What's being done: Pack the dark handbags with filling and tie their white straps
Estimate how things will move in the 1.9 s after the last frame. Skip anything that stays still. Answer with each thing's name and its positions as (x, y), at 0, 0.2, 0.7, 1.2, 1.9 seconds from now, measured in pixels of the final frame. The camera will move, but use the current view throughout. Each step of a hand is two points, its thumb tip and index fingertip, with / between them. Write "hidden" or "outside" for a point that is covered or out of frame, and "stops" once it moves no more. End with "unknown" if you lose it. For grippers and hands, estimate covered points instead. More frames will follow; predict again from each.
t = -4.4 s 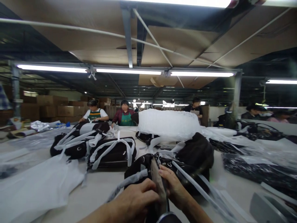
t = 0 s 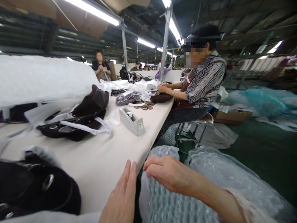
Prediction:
bubble wrap filling sheet: (169, 201) (157, 195) (155, 184) (177, 203) (160, 196)
thin translucent plastic cover: (145, 195) (130, 172) (99, 150) (85, 154) (65, 159)
left hand: (142, 210)/(137, 171) (124, 172)/(127, 166) (94, 163)/(97, 155) unknown
right hand: (150, 172)/(147, 181) (145, 164)/(133, 135) (175, 173)/(167, 166) (170, 179)/(172, 181) (186, 187)/(185, 187)

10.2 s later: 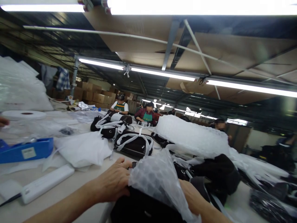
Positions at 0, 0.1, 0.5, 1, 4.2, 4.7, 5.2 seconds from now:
black handbag with white-wrapped straps: (146, 206) (148, 206) (144, 205) (139, 207) hidden hidden (165, 219)
bubble wrap filling sheet: hidden (159, 176) (159, 172) (154, 178) outside (179, 216) (175, 206)
left hand: (129, 195)/(133, 186) (130, 192)/(134, 184) (132, 190)/(134, 181) (137, 190)/(134, 185) unknown

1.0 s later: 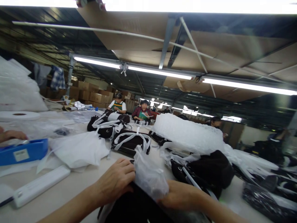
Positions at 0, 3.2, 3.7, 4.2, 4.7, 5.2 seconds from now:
black handbag with white-wrapped straps: (135, 206) hidden hidden (160, 216) (158, 216) (163, 213)
bubble wrap filling sheet: (149, 177) outside (174, 212) (170, 203) (152, 192) (145, 185)
right hand: (162, 205)/(153, 205) (150, 186)/(148, 177) unknown

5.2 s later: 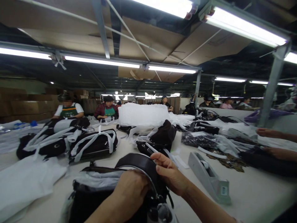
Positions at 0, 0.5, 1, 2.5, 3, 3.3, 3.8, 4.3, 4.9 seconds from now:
black handbag with white-wrapped straps: (118, 193) (128, 193) (121, 190) (126, 192) (125, 192) (125, 193) (123, 199) (122, 197) (118, 197)
bubble wrap filling sheet: (102, 181) (128, 186) (119, 185) (101, 193) hidden hidden hidden hidden hidden
left hand: (149, 183)/(155, 185) (105, 185)/(118, 185) (75, 188)/(93, 180) (148, 210)/(153, 211) unknown
right hand: (156, 167)/(150, 159) (153, 169)/(148, 161) (158, 173)/(152, 165) (138, 182)/(135, 180) (169, 184)/(162, 174) (177, 194)/(167, 180) (166, 173)/(163, 172) (159, 180)/(157, 179) (158, 184)/(154, 181)

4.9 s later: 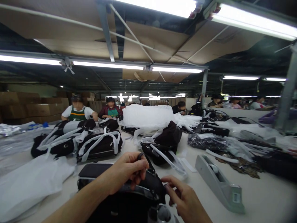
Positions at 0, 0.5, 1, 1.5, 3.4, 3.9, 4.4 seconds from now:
black handbag with white-wrapped straps: (123, 197) (130, 188) (132, 188) (108, 196) (140, 189) (140, 194) (141, 184)
left hand: (154, 160)/(148, 169) (131, 152)/(124, 158) (74, 159)/(67, 166) (94, 158)/(103, 157) (103, 177)/(106, 195) (112, 158)/(118, 151) (117, 181)/(124, 178)
right hand: (163, 187)/(160, 183) (168, 169)/(172, 176) unknown

